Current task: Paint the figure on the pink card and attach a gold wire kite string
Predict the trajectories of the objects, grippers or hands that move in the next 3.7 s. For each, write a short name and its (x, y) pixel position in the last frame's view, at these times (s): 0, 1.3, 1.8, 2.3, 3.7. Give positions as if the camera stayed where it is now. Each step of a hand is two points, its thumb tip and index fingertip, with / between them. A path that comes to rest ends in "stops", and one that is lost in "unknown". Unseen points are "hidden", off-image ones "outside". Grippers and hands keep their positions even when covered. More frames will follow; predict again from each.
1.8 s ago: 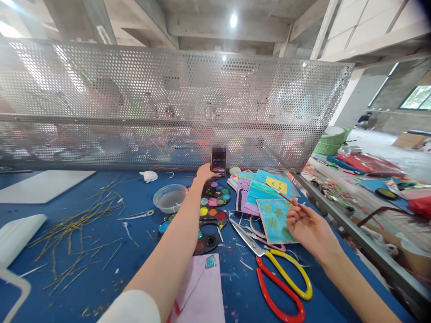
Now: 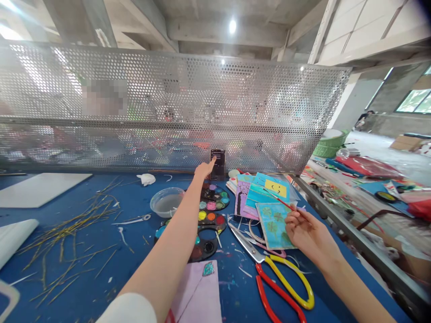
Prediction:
left hand: (216, 157)/(210, 170) (214, 155)/(209, 171) (224, 164)/(210, 171) (211, 171)/(207, 171) (213, 172)/(209, 171)

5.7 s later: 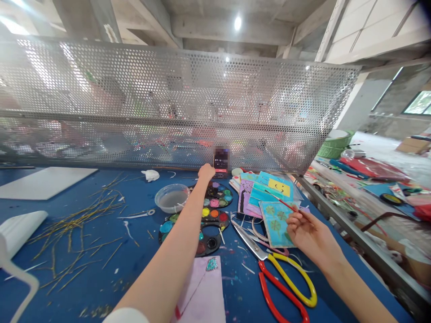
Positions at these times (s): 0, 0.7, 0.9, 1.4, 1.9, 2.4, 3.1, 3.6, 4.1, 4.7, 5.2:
red paintbrush: (288, 205) (294, 204) (295, 205) (284, 203) (245, 221) (243, 226) (241, 228) stops
left hand: (216, 169)/(211, 168) (221, 170)/(217, 168) (212, 168)/(215, 170) (151, 201)/(158, 207) (157, 234)/(156, 246) (160, 245)/(158, 258) (165, 247)/(161, 258) (157, 242)/(156, 255) (157, 245)/(156, 258) stops
right hand: (297, 211)/(296, 207) (300, 209)/(298, 202) (301, 210)/(299, 202) (287, 205)/(285, 198) (248, 216)/(248, 218) (251, 218)/(252, 227) (250, 223)/(257, 234) stops

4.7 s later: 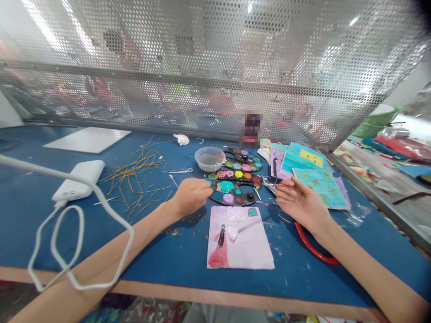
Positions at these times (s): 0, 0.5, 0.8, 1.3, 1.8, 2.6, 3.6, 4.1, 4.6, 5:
red paintbrush: (278, 185) (280, 183) (276, 184) (278, 184) (288, 182) (269, 149) (221, 141) stops
left hand: (204, 188)/(203, 199) (203, 186)/(202, 198) (203, 186)/(202, 197) (202, 186)/(201, 197) (203, 187)/(202, 197) (198, 185)/(198, 194) (195, 185)/(205, 166) stops
right hand: (288, 177)/(293, 184) (288, 177)/(294, 184) (285, 176)/(290, 184) (285, 175)/(290, 183) (284, 177)/(283, 179) (260, 146)/(254, 153) (215, 146)/(213, 149) stops

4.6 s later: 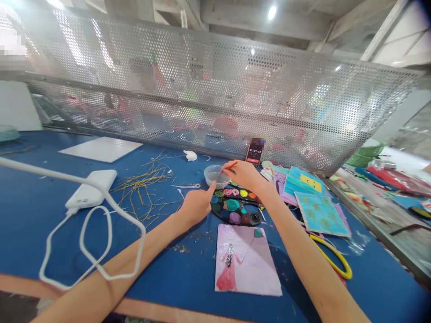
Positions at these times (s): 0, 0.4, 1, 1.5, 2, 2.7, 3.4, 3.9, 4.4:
red paintbrush: (232, 165) (232, 163) (231, 164) (226, 167) (223, 169) (223, 167) (226, 165) (228, 163) (227, 159)
right hand: (225, 168)/(222, 171) (227, 167)/(224, 170) (225, 168)/(223, 171) (223, 168)/(219, 170) (219, 170)/(215, 172) (218, 168)/(214, 169) (218, 168)/(214, 170) (223, 165)/(222, 167) (218, 163)/(216, 169)

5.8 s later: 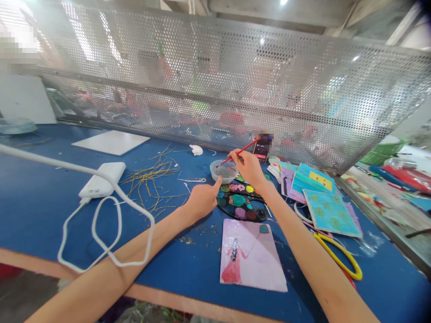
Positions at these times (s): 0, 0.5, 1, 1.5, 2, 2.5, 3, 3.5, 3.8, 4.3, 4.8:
red paintbrush: (238, 153) (244, 145) (248, 145) (248, 145) (249, 144) (309, 174) (322, 184) (285, 184) (275, 171) stops
left hand: (211, 195)/(220, 178) (211, 195)/(220, 178) (212, 195)/(220, 178) (211, 195)/(220, 178) (210, 194)/(220, 178) (212, 189)/(219, 185) (217, 194)/(223, 194) (216, 186)/(224, 173) (217, 187)/(225, 178) stops
right hand: (231, 153)/(228, 159) (236, 146)/(234, 155) (242, 147)/(241, 156) (243, 147)/(242, 156) (243, 146)/(242, 156) (305, 166)/(293, 176) (323, 174)/(314, 183) (273, 178)/(263, 175) (266, 167)/(260, 168) (272, 164)/(266, 169) (271, 164)/(264, 169)

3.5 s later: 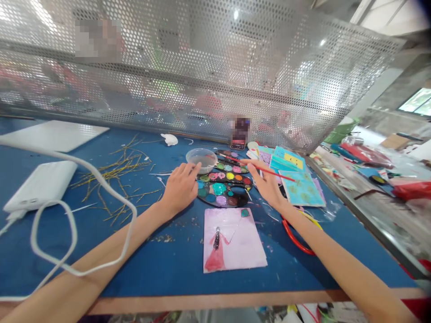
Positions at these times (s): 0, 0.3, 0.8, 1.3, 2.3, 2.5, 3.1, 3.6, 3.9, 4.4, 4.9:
red paintbrush: (261, 170) (252, 158) (255, 154) (254, 157) (279, 185) (276, 185) (279, 183) (280, 182) (286, 181) (258, 196) (257, 196)
right hand: (249, 164)/(240, 162) (243, 154)/(237, 156) (248, 151)/(243, 156) (248, 151)/(241, 156) (264, 180)/(257, 183) (263, 180)/(255, 183) (264, 178)/(257, 182) (265, 178)/(257, 180) (272, 176)/(262, 180) (250, 193)/(247, 202) (249, 194)/(246, 202)

